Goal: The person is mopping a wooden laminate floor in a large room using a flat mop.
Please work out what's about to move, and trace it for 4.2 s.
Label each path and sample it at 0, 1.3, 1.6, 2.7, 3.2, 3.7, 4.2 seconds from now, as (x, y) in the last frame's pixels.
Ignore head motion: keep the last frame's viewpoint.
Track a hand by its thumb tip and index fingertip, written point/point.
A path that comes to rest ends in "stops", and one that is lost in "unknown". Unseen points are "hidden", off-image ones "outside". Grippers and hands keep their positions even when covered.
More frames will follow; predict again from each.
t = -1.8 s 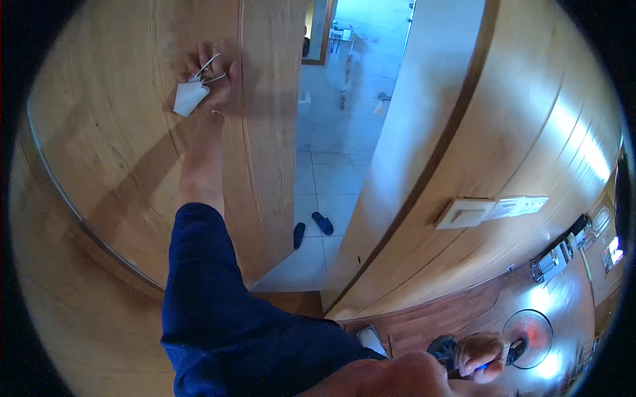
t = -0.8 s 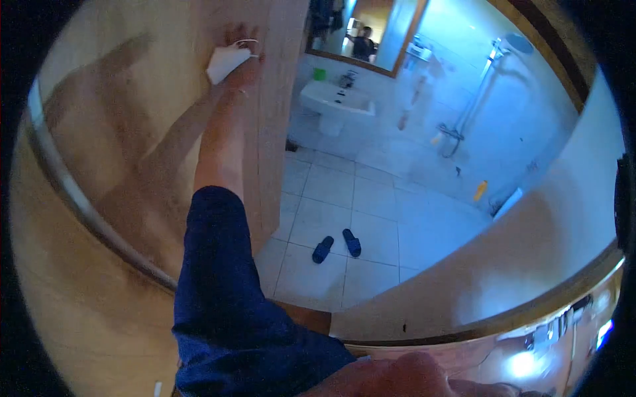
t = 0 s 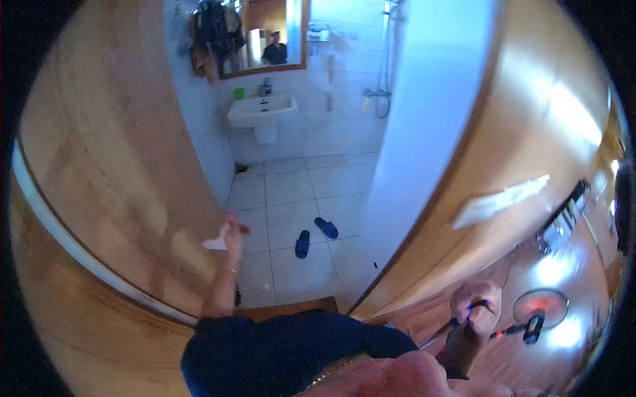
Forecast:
wooden bathroom door: (119, 174) (119, 174) (119, 174) (119, 174) (172, 196) (186, 187) (198, 189)
white face mask: (217, 241) (311, 321) (311, 321) (306, 321) (298, 307) (295, 305) (300, 301)
blue flat mop with metal handle: (437, 335) (476, 365) (473, 368) (462, 382) (446, 377) (449, 373) (440, 367)
left hand: (231, 218)/(240, 222) (309, 293)/(316, 295) (321, 297)/(328, 300) (316, 295)/(307, 289) (309, 279)/(301, 280) (306, 276)/(301, 280) (302, 273)/(281, 277)
right hand: (473, 314)/(460, 309) (534, 359)/(520, 353) (537, 332)/(524, 323) (544, 378)/(542, 365) unknown

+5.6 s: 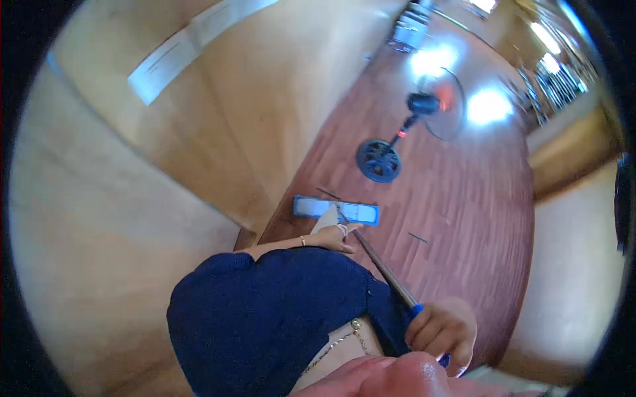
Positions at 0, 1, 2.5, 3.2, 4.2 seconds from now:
white face mask: (327, 219) (437, 219) (537, 155) (535, 138) (555, 144)
blue flat mop with metal handle: (340, 212) (447, 199) (502, 164) stops
left hand: (354, 254)/(360, 225) (439, 248)/(442, 239) (536, 144)/(530, 149) (543, 115)/(539, 123) (543, 114)/(543, 116)
right hand: (458, 373)/(445, 378) (498, 304)/(484, 281) (541, 162)/(539, 170) (534, 161)/(532, 159) (578, 185)/(576, 186)

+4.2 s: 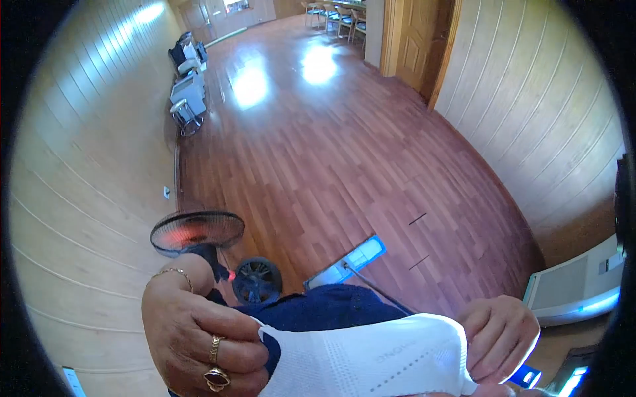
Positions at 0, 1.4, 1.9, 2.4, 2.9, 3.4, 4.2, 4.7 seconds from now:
blue flat mop with metal handle: (345, 264) (345, 264) (342, 267) (340, 264) (340, 279) (366, 271) (370, 272) (337, 255)
left hand: outside/(242, 390) outside unknown
right hand: (494, 384)/(490, 386) outside (509, 395)/outside (520, 362)/(516, 365) (536, 364)/(535, 354) (541, 358)/(540, 347) (553, 363)/(556, 343) (529, 364)/(529, 349)

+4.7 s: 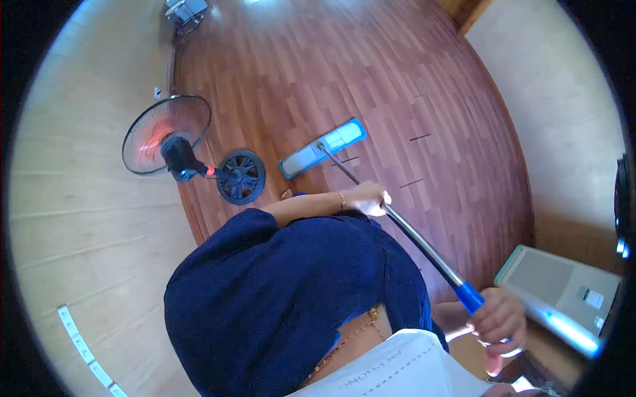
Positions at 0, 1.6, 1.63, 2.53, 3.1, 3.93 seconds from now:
blue flat mop with metal handle: (322, 147) (228, 47) (228, 45) (187, 30) (193, 18) outside
left hand: (381, 211)/(377, 206) (292, 50)/(290, 47) (288, 48)/(284, 44) (187, 31)/(184, 31) (178, 42)/(179, 34) (163, 9)/(163, 7)
right hand: (482, 365)/(491, 347) outside/(319, 5) outside/(311, 4) (193, 53)/(188, 51) (192, 52)/(188, 53) (184, 23)/(185, 21)

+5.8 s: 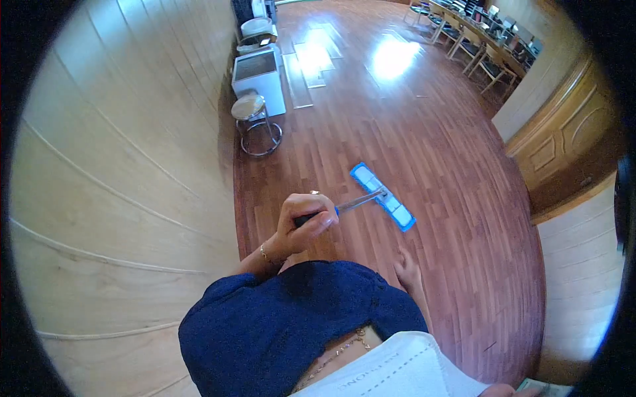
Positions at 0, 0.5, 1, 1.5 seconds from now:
blue flat mop with metal handle: (383, 195) (357, 216) (410, 247) (461, 317)
left hand: (328, 218)/(327, 220) (211, 319)/(232, 313) (231, 260)/(257, 260) (417, 258)/(418, 258)
right hand: (391, 264)/(397, 250) (311, 244)/(310, 237) (341, 248)/(344, 250) (416, 290)/(419, 295)

